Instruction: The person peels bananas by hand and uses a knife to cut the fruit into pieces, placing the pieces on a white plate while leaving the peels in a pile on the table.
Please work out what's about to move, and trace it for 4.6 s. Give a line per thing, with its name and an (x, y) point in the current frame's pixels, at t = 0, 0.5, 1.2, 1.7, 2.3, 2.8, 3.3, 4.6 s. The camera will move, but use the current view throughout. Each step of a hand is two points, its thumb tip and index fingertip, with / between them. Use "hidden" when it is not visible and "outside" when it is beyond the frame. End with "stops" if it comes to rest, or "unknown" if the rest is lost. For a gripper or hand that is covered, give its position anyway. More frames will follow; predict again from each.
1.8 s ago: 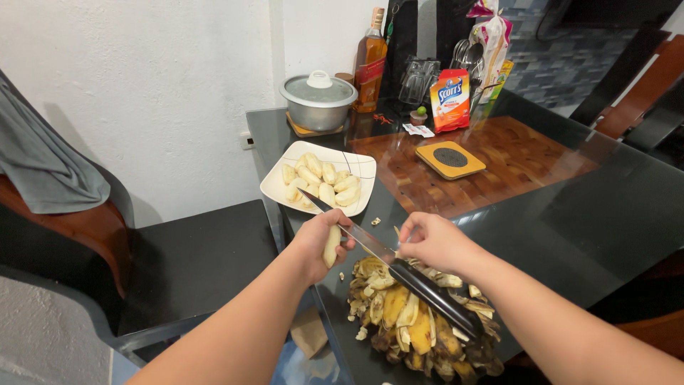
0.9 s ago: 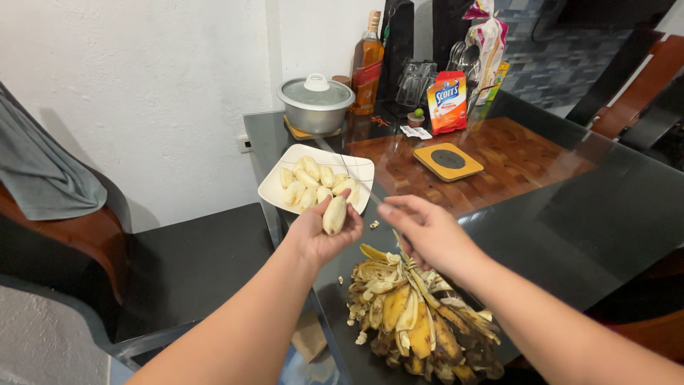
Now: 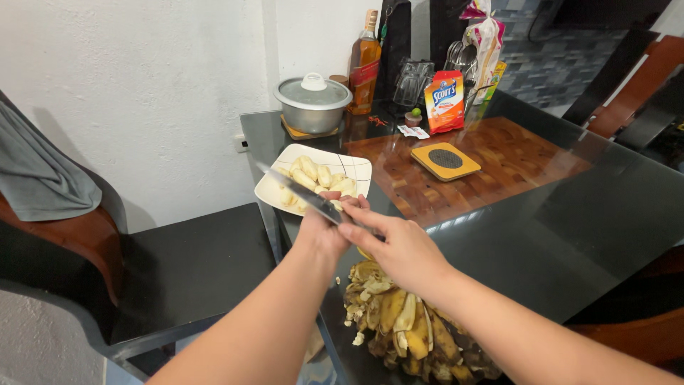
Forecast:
black-handled kitchen knife: (351, 222) (396, 231) (395, 238) (393, 220) (400, 223) (378, 214) (372, 220) (379, 213)
peeled banana: (335, 207) (328, 215) (347, 224) (342, 218) (349, 215) (345, 207) (350, 216) (357, 211)
left hand: (338, 191)/(344, 196) (320, 187)/(338, 188) (338, 205)/(356, 217) (338, 200)/(360, 202) (343, 204)/(346, 192) (334, 190)/(347, 198) (349, 192)/(361, 206) (353, 207)/(362, 195)
right hand: (344, 230)/(346, 208) (388, 215)/(374, 203) (382, 221)/(376, 221) (386, 207)/(381, 218) (396, 201)/(392, 219) (373, 224)/(368, 199) (368, 235)/(373, 196) (367, 221)/(378, 197)

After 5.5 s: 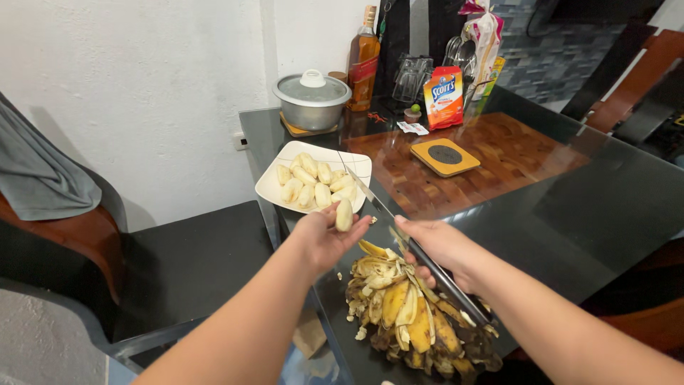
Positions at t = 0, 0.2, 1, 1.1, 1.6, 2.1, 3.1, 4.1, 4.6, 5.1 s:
black-handled kitchen knife: (406, 236) (413, 242) (403, 245) (401, 242) (370, 214) (347, 201) (432, 189) (440, 237) (461, 242) (478, 253)
peeled banana: (344, 215) (340, 213) (334, 216) (335, 214) (322, 195) (308, 170) (313, 180) stops
bunch of banana peels: (415, 312) (415, 312) (415, 312) (415, 312) (415, 312) (415, 312) (415, 312) (423, 307) (433, 314) (415, 289)
left hand: (333, 208)/(344, 203) (330, 206)/(349, 206) (327, 208)/(338, 212) (332, 210)/(337, 211) (328, 186)/(326, 189) (320, 183)/(314, 175) (368, 229)/(360, 222) (386, 297)/(364, 250) (417, 330)/(388, 261) (404, 287)/(411, 224)
right hand: (399, 219)/(403, 242) (412, 219)/(407, 250) (407, 231)/(405, 244) (403, 223)/(396, 234) (361, 203)/(365, 211) (338, 191)/(343, 198) (422, 184)/(424, 187) (434, 234)/(436, 224) (453, 231)/(454, 226) (474, 241)/(479, 232)

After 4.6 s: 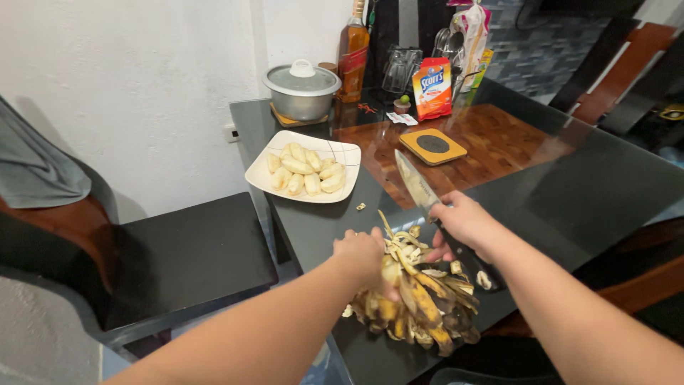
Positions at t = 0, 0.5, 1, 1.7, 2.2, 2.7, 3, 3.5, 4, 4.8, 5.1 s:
black-handled kitchen knife: (440, 221) (457, 232) (469, 227) (435, 226) (428, 237) (442, 240) (449, 237) (448, 234) (455, 241) (493, 236) (481, 259)
bunch of banana peels: (411, 289) (395, 266) (391, 255) (395, 255) (392, 255) (394, 260) stops
left hand: (397, 306)/(371, 242) (385, 265)/(394, 205) (416, 294)/(428, 262) (414, 235)/(403, 215) (413, 236)/(405, 217) (418, 245)/(408, 228) (422, 246)/(409, 221) (418, 244)/(403, 223) (402, 252)/(397, 222) (427, 284)/(415, 241) (394, 220)/(393, 210)
right hand: (432, 210)/(435, 207) (453, 220)/(459, 212) (463, 220)/(474, 210) (437, 231)/(446, 218) (434, 244)/(447, 228) (438, 225)/(424, 238) (442, 210)/(442, 246) (445, 204)/(442, 237) (454, 213)/(447, 248) (508, 210)/(485, 233) (472, 248)/(466, 255)

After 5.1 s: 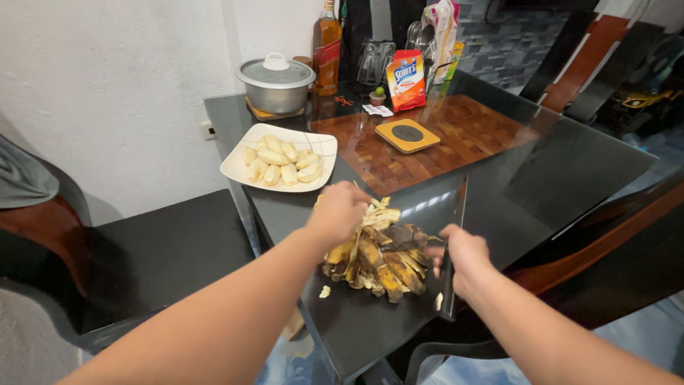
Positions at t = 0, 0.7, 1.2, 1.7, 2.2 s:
black-handled kitchen knife: (453, 242) (406, 212) (382, 222) (392, 217) (406, 223)
bunch of banana peels: (373, 248) (362, 247) (359, 244) (374, 249) (371, 249)
left hand: (369, 208)/(369, 199) (354, 278)/(352, 234) (335, 251)/(320, 226) (336, 248)/(319, 225) (330, 210)/(329, 198)
right hand: (444, 232)/(440, 239) (386, 221)/(424, 180) (372, 244)/(408, 192) (395, 224)/(420, 173) (410, 231)/(426, 198)

